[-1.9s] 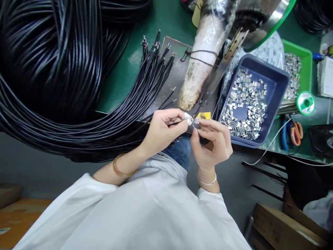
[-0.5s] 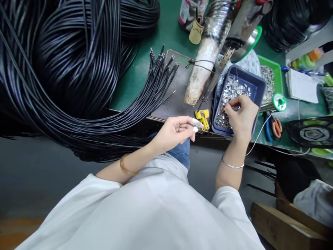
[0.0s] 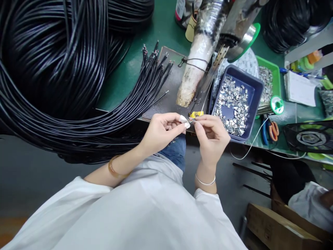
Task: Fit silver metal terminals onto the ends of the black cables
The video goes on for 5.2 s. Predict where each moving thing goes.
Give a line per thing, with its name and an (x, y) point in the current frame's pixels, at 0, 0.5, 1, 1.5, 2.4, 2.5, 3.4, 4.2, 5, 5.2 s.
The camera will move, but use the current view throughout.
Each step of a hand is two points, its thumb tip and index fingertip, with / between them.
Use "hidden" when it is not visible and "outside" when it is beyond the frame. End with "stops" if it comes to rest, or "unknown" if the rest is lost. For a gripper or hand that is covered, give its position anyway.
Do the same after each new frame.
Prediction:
single black cable: (176, 123) (179, 127) (175, 125) (174, 120) (175, 116) (175, 115) (176, 118) (174, 120) (174, 127) (174, 126)
left hand: (191, 127)/(187, 126) (189, 129)/(189, 131) (192, 127)/(187, 126) (191, 123)/(187, 124) (189, 115)/(190, 118) (188, 115)/(191, 118) (188, 118)/(188, 120) (187, 120)/(186, 124) (188, 128)/(187, 129) (188, 129)/(188, 131)
right hand: (196, 123)/(194, 125) (193, 128)/(192, 128) (202, 131)/(201, 127) (195, 129)/(194, 129) (192, 121)/(191, 119) (192, 122)/(190, 121) (192, 123)/(194, 123) (191, 125)/(192, 126) (195, 128)/(196, 128) (194, 129)/(195, 130)

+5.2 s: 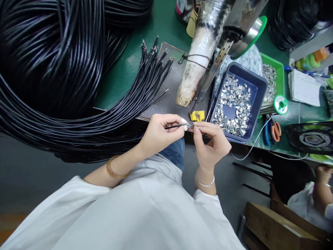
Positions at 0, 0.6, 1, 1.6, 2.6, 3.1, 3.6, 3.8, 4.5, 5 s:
single black cable: (174, 126) (174, 125) (174, 124) (175, 118) (173, 120) (174, 120) (169, 144) (167, 143) hidden hidden
single black cable: (158, 99) (158, 99) (158, 99) (158, 99) (158, 99) (158, 99) (158, 99) (158, 99) (170, 145) (171, 127)
silver metal terminal: (191, 126) (192, 122) (191, 119) (191, 114) (191, 118) (192, 120) hidden hidden hidden hidden
left hand: (188, 129)/(188, 131) (187, 125)/(188, 127) (184, 123)/(190, 125) (185, 118)/(190, 118) (189, 120)/(187, 124) (188, 122)/(189, 125) (176, 148)/(182, 149) (173, 145)/(174, 147) (183, 150)/(182, 153) (187, 128)/(183, 132)
right hand: (195, 129)/(195, 130) (194, 125)/(195, 125) (192, 125)/(190, 123) (191, 121)/(191, 120) (192, 125)/(193, 124) (192, 125)/(195, 124) (226, 137)/(227, 132) (226, 119)/(228, 119) (233, 110)/(237, 113) (232, 107)/(232, 110)

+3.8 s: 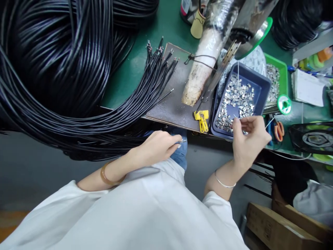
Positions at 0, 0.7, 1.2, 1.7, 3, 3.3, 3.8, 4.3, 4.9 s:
single black cable: (163, 98) (175, 143) (176, 126) (182, 124) (177, 122) (178, 121) (178, 118) stops
silver metal terminal: hidden hidden (235, 108) (198, 122) (208, 120) (196, 123) (195, 119) (196, 116) (196, 116)
left hand: (177, 144)/(178, 146) (188, 149)/(187, 151) (193, 127)/(188, 131) (199, 129)/(195, 130) (195, 124)/(191, 127) (193, 124)/(190, 127) (193, 121)/(190, 127) (192, 118)/(194, 119) (191, 117)/(194, 120)
right hand: (230, 118)/(232, 119) (236, 109)/(241, 113) (236, 106)/(236, 109) (200, 126)/(199, 126) (214, 127)/(212, 124) (200, 130)/(203, 129) (198, 127)/(200, 128) (197, 124)/(199, 122) (196, 124)/(199, 125)

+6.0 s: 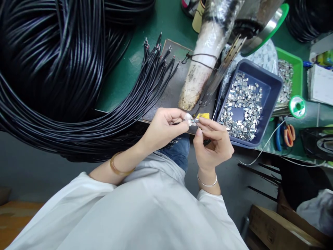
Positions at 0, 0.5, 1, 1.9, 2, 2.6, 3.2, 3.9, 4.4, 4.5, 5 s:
left hand: (190, 123)/(192, 126) (192, 123)/(193, 125) (190, 122)/(191, 125) (193, 131)/(192, 131) (193, 129)/(192, 129) (191, 122)/(192, 127) (192, 123)/(191, 127) stops
right hand: (196, 130)/(199, 133) (196, 128)/(197, 129) (195, 128)/(196, 130) (226, 139)/(240, 135) (218, 134)/(228, 130) (197, 127)/(199, 127) (196, 127)/(198, 129) (196, 130)/(197, 131) (196, 126)/(195, 126) (196, 125)/(196, 125) (193, 130)/(193, 132)

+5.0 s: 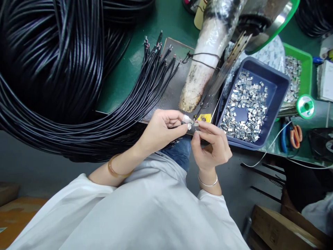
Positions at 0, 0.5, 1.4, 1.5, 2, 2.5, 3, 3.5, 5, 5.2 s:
bundle of black cables: (102, 126) (102, 126) (90, 134) (90, 133) (86, 142) (104, 137) stops
single black cable: (176, 126) (166, 148) hidden hidden hidden hidden hidden hidden hidden hidden
single black cable: hidden hidden hidden hidden hidden hidden (177, 132) (179, 135) (177, 124) (177, 122)
silver metal terminal: hidden hidden hidden hidden hidden (243, 113) (216, 135) (199, 133) (195, 125) (196, 122)
left hand: (193, 127)/(189, 129) (176, 155)/(181, 151) (150, 117)/(142, 90) (146, 123)/(130, 89) (130, 133)/(126, 113) (173, 104)/(175, 106) (192, 135)/(193, 136) (196, 137)/(196, 138) (194, 126)/(194, 128) (193, 125)/(194, 126)
right hand: (193, 132)/(194, 134) (266, 159)/(287, 155) (237, 114)/(237, 115) (236, 114)/(237, 115) (236, 115)/(237, 116) (243, 112)/(245, 116) (215, 141)/(218, 142) (200, 135)/(199, 134) (197, 133)/(199, 135) (198, 131)/(200, 132)

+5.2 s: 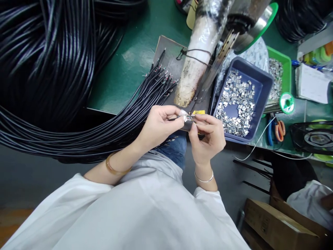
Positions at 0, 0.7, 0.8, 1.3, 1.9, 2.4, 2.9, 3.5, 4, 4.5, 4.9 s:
single black cable: (172, 117) (172, 119) (173, 119) (172, 119) (172, 121) (172, 123) (171, 128) (172, 123) (173, 121) (174, 122) (172, 124)
silver metal terminal: (190, 117) (191, 117) (191, 117) (192, 117) (191, 119) (192, 122) (188, 130) (192, 121) (194, 115) (193, 116) (191, 121)
left hand: (188, 120)/(189, 120) (187, 119)/(189, 119) (188, 120)/(190, 121) (187, 119)/(189, 121) (186, 120)/(188, 124) (187, 124)/(187, 128) (187, 132)/(183, 134) (187, 125)/(189, 125) (186, 121)/(188, 123) (187, 121)/(187, 125) (186, 124)/(185, 128)
right hand: (193, 126)/(194, 126) (194, 124)/(194, 125) (193, 123)/(194, 123) (192, 121)/(193, 120) (191, 125)/(194, 125) (193, 128)/(194, 129) (189, 133)/(189, 136) (198, 127)/(201, 124) (191, 123)/(193, 123) (191, 122)/(191, 121) (188, 127)/(189, 127)

